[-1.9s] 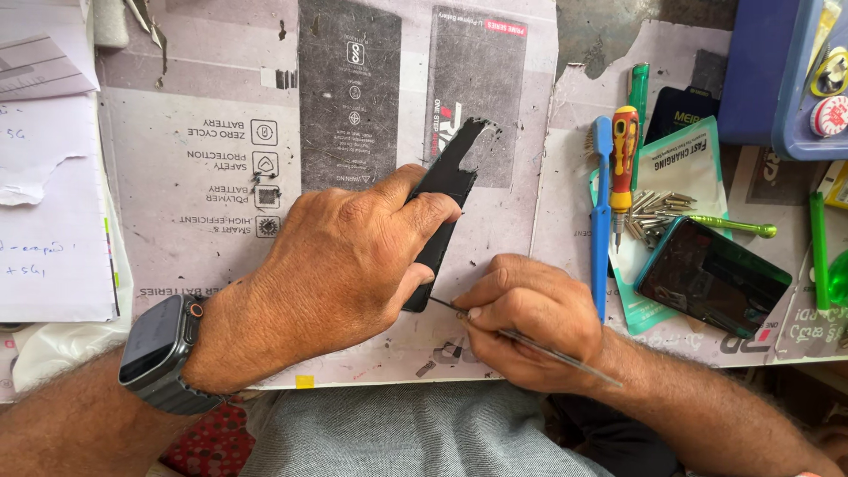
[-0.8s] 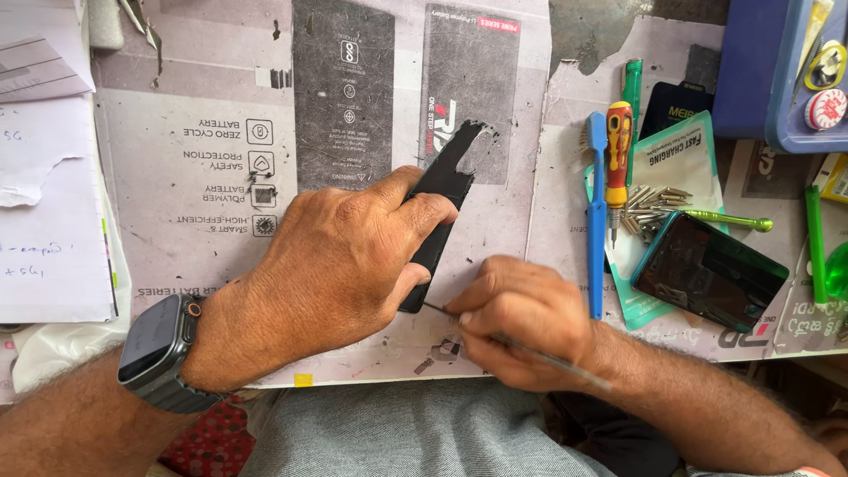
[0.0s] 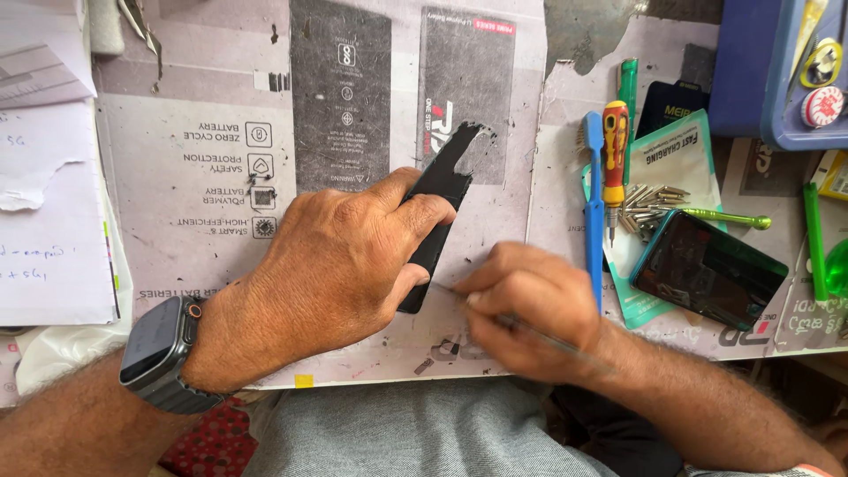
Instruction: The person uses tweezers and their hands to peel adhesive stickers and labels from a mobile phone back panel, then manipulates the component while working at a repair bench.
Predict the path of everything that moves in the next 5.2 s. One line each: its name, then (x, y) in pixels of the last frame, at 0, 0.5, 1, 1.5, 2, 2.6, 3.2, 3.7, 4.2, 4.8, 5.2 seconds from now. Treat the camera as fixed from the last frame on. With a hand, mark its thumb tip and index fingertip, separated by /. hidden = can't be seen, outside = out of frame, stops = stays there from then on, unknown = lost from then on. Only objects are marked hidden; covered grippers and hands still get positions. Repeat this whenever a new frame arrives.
black phone back panel: (439, 207) (435, 205) (436, 204) (436, 202) (415, 200) (409, 208) (471, 208) (495, 338) (476, 356) (466, 360) (451, 362)
metal tweezers: (523, 327) (512, 353) (523, 330) (511, 352) (616, 309) (499, 274) (574, 230) (623, 336) (532, 326) (517, 292) (484, 323)
left hand: (424, 283)/(439, 207) (421, 279)/(434, 209) (421, 277)/(438, 204) (419, 274)/(432, 207) (423, 252)/(447, 191) (434, 260)/(443, 197) (438, 316)/(422, 127) (403, 362)/(416, 322) (386, 298)/(400, 264) (405, 282)/(421, 273) (415, 275)/(412, 281)
right hand: (470, 305)/(485, 301) (458, 332)/(474, 330) (468, 306)/(482, 306) (456, 331)/(472, 330) (546, 285)/(532, 269) (456, 270)/(449, 273) (499, 247)/(503, 245) (539, 366)/(559, 284) (476, 375)/(448, 351) (473, 316)/(461, 328) (458, 338)/(451, 318)

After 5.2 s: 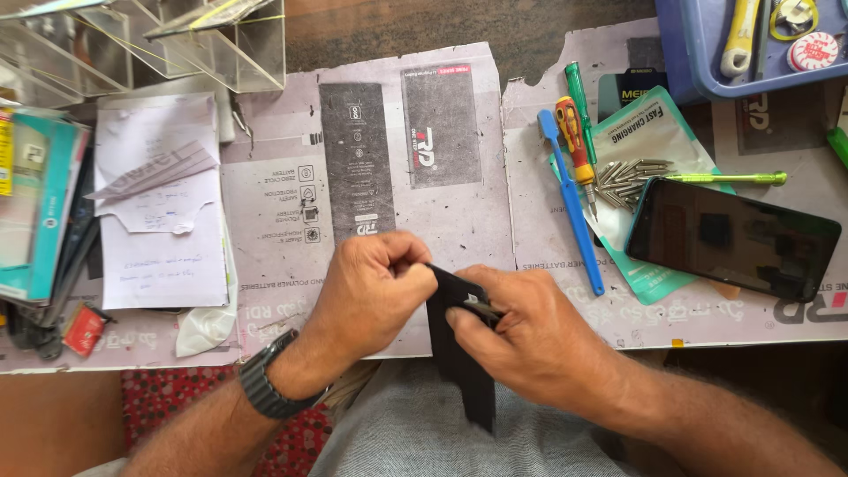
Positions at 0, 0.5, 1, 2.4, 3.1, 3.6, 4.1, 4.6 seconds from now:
black phone back panel: (458, 347) (459, 319) (469, 308) (471, 296) (450, 317) (450, 332) (467, 334) (454, 342)
metal tweezers: (482, 310) (493, 289) (503, 271) (521, 255) (522, 256) (541, 265) (542, 273) (553, 273)
left hand: (423, 273)/(425, 280) (448, 227)/(441, 237) (457, 216)/(447, 226) (469, 217)/(464, 226) (452, 238)/(450, 248) (429, 231)/(424, 251) (486, 261)/(475, 265) (448, 239)/(423, 258)
right hand: (455, 319)/(454, 307) (469, 269)/(472, 267) (485, 255)/(490, 262) (489, 251)/(500, 268) (482, 267)/(495, 293) (493, 276)/(496, 300) (495, 281)/(505, 306) (505, 281)/(502, 302)

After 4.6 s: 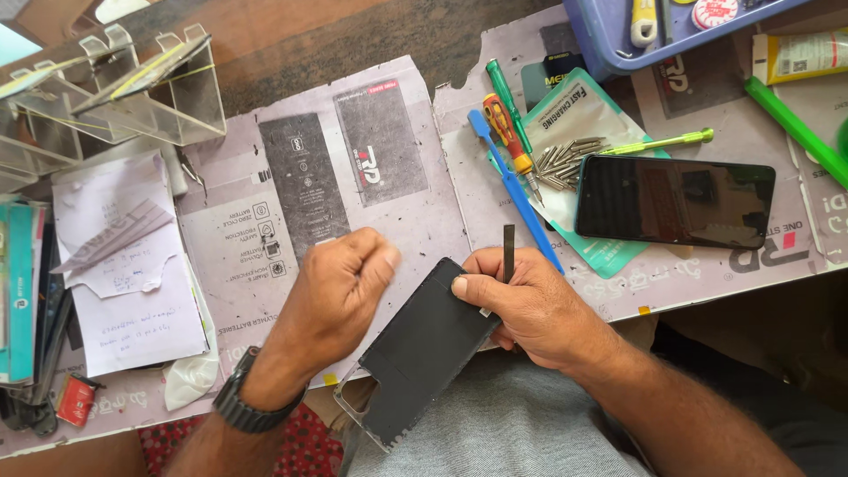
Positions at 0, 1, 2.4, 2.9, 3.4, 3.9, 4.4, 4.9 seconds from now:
black phone back panel: (419, 352) (405, 310) (364, 228) (376, 228) stops
metal tweezers: (507, 265) (533, 255) (448, 297) (444, 303) (445, 297) (438, 305) (440, 306) (447, 299)
left hand: (395, 251)/(375, 273) (358, 305)/(317, 275) (380, 289)/(370, 252) (384, 303)/(382, 248) (385, 305)/(385, 249) stops
right hand: (460, 282)/(462, 303) (478, 277)/(476, 281) (419, 309)/(410, 290) (423, 309)/(412, 292) (423, 303)/(414, 287) (418, 310)/(411, 297) (418, 311)/(413, 298) (418, 301)/(414, 290)

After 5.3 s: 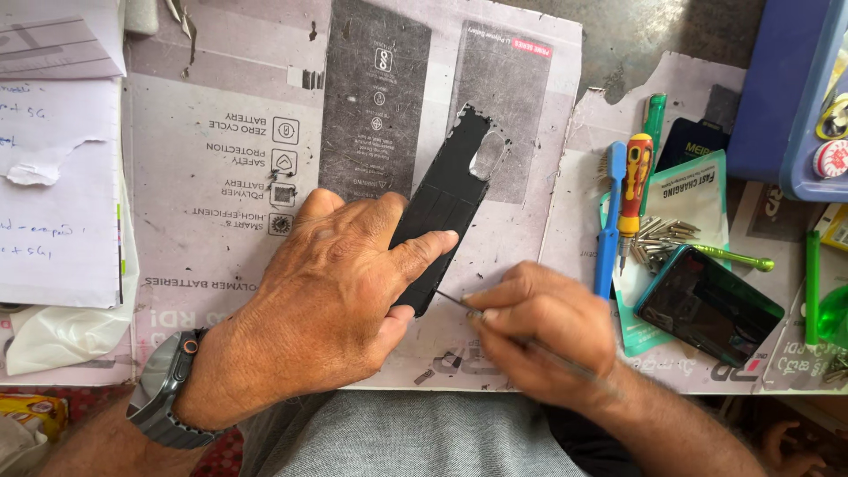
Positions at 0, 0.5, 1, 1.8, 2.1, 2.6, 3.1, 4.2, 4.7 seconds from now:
black phone back panel: (443, 209) (445, 208) (446, 206) (451, 211) (455, 204) (462, 220) (437, 225) hidden hidden
metal tweezers: (530, 343) (539, 354) (544, 357) (476, 431) (410, 424) outside outside outside outside
left hand: (410, 315)/(443, 237) (410, 311)/(445, 233) (411, 309)/(449, 231) (412, 288)/(447, 236) (414, 293)/(447, 243) (411, 290)/(450, 245) (407, 307)/(442, 268) unknown
right hand: (472, 324)/(497, 327) (471, 326)/(494, 330) (472, 326)/(496, 328) (453, 309)/(452, 285) (443, 296)/(450, 291) (467, 418)/(491, 408) (506, 358)/(486, 336) (407, 437)/(413, 429) (317, 471)/(330, 460)

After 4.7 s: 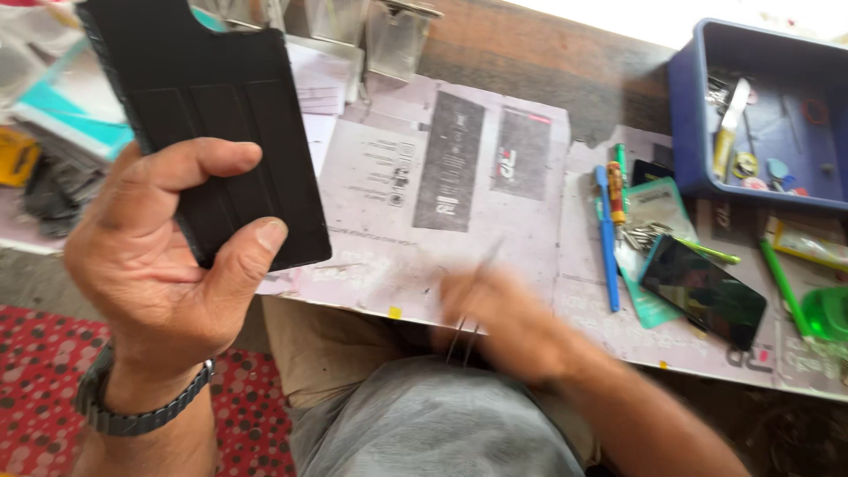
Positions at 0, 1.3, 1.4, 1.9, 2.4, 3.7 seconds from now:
black phone back panel: (219, 119) (180, 151) (160, 149) (182, 247) (176, 278) (4, 269)
metal tweezers: (473, 307) (430, 275) (421, 251) (387, 274) (480, 207) (392, 238)
left hand: (270, 216)/(233, 156) (231, 224)/(192, 173) (213, 225)/(174, 178) (163, 254)/(146, 242) (134, 288)/(127, 284) (101, 329)/(48, 299)
right hand: (439, 306)/(436, 338) (453, 257)/(445, 279) (467, 247)/(458, 268) (458, 224)/(458, 262) (501, 203)/(515, 212) (340, 377)/(345, 369)

